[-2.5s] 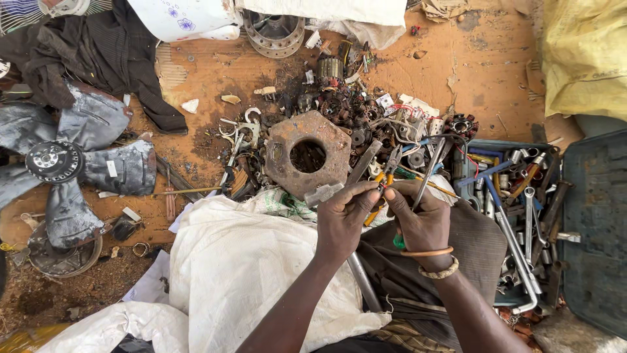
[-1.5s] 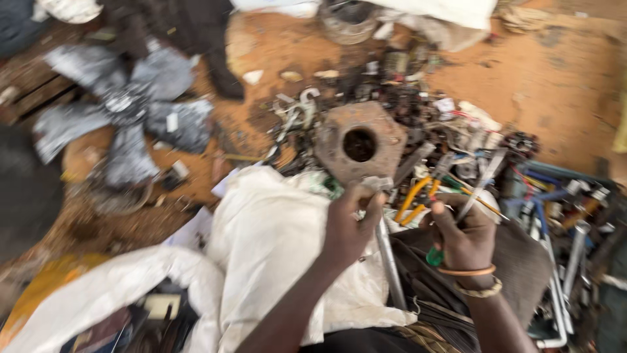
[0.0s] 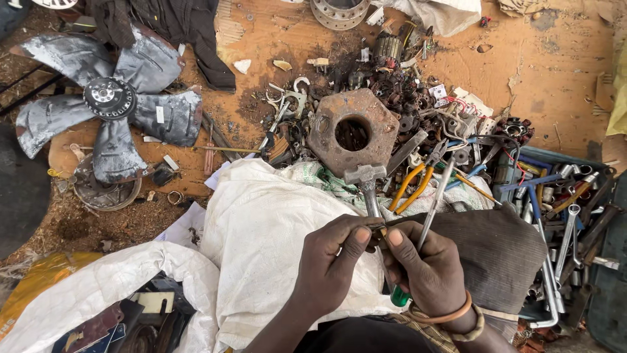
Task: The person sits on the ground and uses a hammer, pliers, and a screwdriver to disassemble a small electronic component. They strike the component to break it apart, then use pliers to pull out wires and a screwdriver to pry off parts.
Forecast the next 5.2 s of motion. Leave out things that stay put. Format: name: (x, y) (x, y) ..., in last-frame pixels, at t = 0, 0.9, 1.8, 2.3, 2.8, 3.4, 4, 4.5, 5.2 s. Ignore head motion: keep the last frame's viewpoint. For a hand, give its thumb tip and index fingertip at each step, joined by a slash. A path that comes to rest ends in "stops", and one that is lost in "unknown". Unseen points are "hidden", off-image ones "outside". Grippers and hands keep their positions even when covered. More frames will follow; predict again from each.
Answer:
green-handled screwdriver: (421, 240) (451, 205) (422, 170) (420, 170) (419, 171) (429, 165) (430, 166) (436, 159) (440, 150)
small dark electronic component: (377, 233) (376, 132) (379, 138) (379, 138) (380, 137) (379, 139) (382, 142) (382, 139) (379, 136)
left hand: (367, 231)/(379, 223) (391, 140)/(381, 126) (376, 146)/(378, 133) (372, 143)/(378, 133) (371, 143)/(379, 131) (368, 136)/(378, 134) (365, 141)/(373, 140) (366, 137)/(375, 135) (366, 135)/(377, 132)
right hand: (396, 238)/(384, 245) (445, 208)/(441, 192) (425, 180)/(430, 173) (423, 181)/(428, 174) (422, 183)/(427, 175) (431, 170)/(430, 171) (432, 176)/(431, 163) (440, 172)/(438, 156) (458, 153)/(463, 154)

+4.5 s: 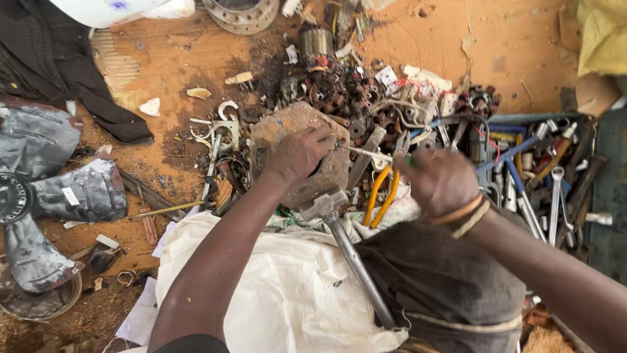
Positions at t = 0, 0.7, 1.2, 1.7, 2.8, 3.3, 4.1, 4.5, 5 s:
green-handled screwdriver: (400, 160) (401, 152) (412, 176) (388, 222) (354, 228) (316, 221) (326, 182) (314, 185) (333, 184)
small dark electronic component: (338, 143) (333, 140) (336, 144) (300, 191) (287, 201) (291, 198) stops
left hand: (320, 145)/(330, 140) (320, 143)/(330, 136) (337, 157)/(335, 139) (310, 201)/(303, 178) (297, 207)/(284, 189) (302, 204)/(290, 188) (303, 203)/(295, 185) stops
right hand: (408, 174)/(402, 155) (421, 154)/(428, 151) (443, 189)/(439, 188) (417, 233)/(419, 222) (377, 244)/(390, 220) (321, 220)/(337, 185) (298, 201)/(297, 186) (293, 209)/(287, 198) (300, 200)/(297, 182)

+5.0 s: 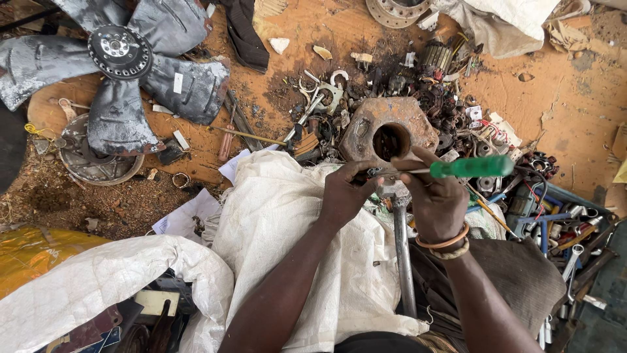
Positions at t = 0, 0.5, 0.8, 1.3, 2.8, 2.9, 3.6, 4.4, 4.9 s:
green-handled screwdriver: (441, 170) (442, 177) (478, 171) (429, 192) (457, 232) (458, 235) (441, 237) (473, 240) (462, 245)
small dark electronic component: (372, 173) (372, 171) (375, 173) (390, 186) (417, 227) (422, 228) (417, 225) (436, 228) (431, 235)
left hand: (381, 181)/(376, 165) (380, 181)/(377, 163) (384, 182)/(377, 165) (389, 199)/(386, 165) (412, 232)/(419, 223) (418, 234)/(422, 227) (412, 229)/(408, 206) (432, 239)/(430, 218) (431, 244)/(431, 230)
right hand: (400, 174)/(409, 156) (401, 172)/(408, 156) (437, 164)/(426, 164) (405, 188)/(399, 179) (423, 232)/(415, 224) (426, 231)/(418, 224) (425, 228)/(415, 226) (450, 229)/(442, 226) (434, 245)/(426, 232)

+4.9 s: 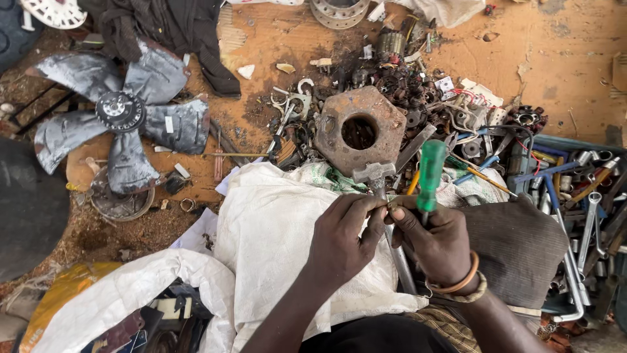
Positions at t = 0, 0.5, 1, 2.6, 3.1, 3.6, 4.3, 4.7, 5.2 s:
green-handled screwdriver: (425, 211) (436, 215) (438, 211) (517, 294) (545, 279) (572, 265) (463, 157) (462, 168) (457, 167)
small dark electronic component: (388, 206) (389, 211) (402, 205) hidden hidden hidden hidden hidden hidden
curved orange plastic fragment: hidden hidden hidden hidden hidden hidden (278, 142) (278, 142) (270, 125)
left hand: (383, 213)/(379, 200) (379, 213)/(384, 215) (396, 210)/(398, 218) (375, 275)/(373, 267) (368, 237)/(363, 230) (275, 96)/(279, 113) (265, 154)/(264, 140) (268, 134)/(264, 124) (253, 123)/(252, 119)
right hand: (398, 215)/(391, 206) (400, 216)/(394, 206) (408, 213)/(401, 204) (484, 288)/(485, 278) unknown

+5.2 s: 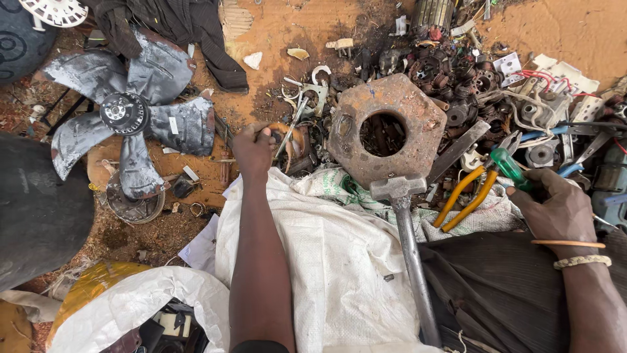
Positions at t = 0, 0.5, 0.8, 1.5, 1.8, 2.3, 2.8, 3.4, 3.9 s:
green-handled screwdriver: (537, 192) (535, 188) (534, 191) (514, 194) (523, 207) (523, 207) (525, 186) (560, 145) (482, 88)
thin brass rod with dark end fitting: (229, 161) (234, 158) (237, 156) (372, 171) (445, 206) (395, 203) (429, 126) (447, 109) (466, 124)
curved orange plastic fragment: (287, 131) (259, 103) (271, 96) stops
left hand: (268, 129)/(267, 123) (265, 134)/(253, 123) (281, 166)/(288, 148) (391, 188)/(378, 148) (435, 217)/(442, 181) (432, 207)/(421, 178) (419, 138)/(424, 118) (441, 140)/(438, 118) (442, 144)/(449, 122)
right hand: (509, 191)/(529, 177) (509, 191)/(531, 178) (512, 194)/(529, 182) (500, 188)/(513, 174) (453, 215)/(465, 186) (445, 195)/(435, 184) (482, 171)/(490, 161) (549, 142)/(551, 132) (513, 85)/(548, 61)

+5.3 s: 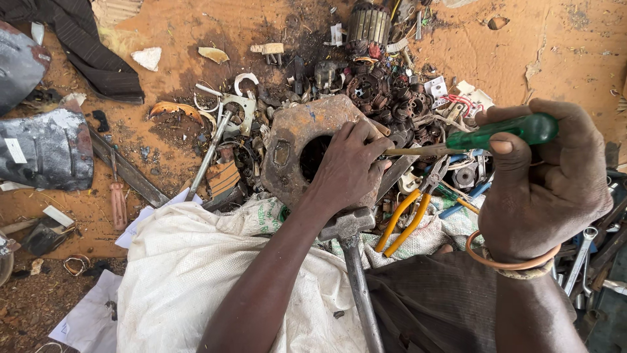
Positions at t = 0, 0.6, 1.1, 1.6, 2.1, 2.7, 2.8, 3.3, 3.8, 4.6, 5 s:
green-handled screwdriver: (458, 143) (462, 150) (478, 183) (494, 153) (491, 152) (495, 149) (493, 147) (497, 149) (495, 147) (495, 146) (496, 142)
thin brass rod with dark end fitting: (419, 151) (436, 175) (456, 152) (460, 152) (450, 151) (446, 157) (454, 153) stops
left hand: (382, 168)/(389, 144) (388, 170)/(390, 147) (382, 160)/(388, 138) (377, 159)/(393, 140) (380, 161)/(393, 140) (376, 160)/(394, 138) (379, 162)/(392, 138) (369, 157)/(390, 138) (369, 160)/(392, 139) (377, 161)/(392, 140) (378, 159)/(393, 141)
right hand: (497, 131)/(531, 113) (487, 142)/(527, 123) (484, 194)/(485, 185) (500, 168)/(504, 165) (512, 164)/(503, 140) (516, 163)/(524, 132) (537, 147)/(538, 143) (535, 150)/(534, 144) (538, 151)/(546, 148) (532, 150)/(541, 140) (548, 148)/(545, 122)

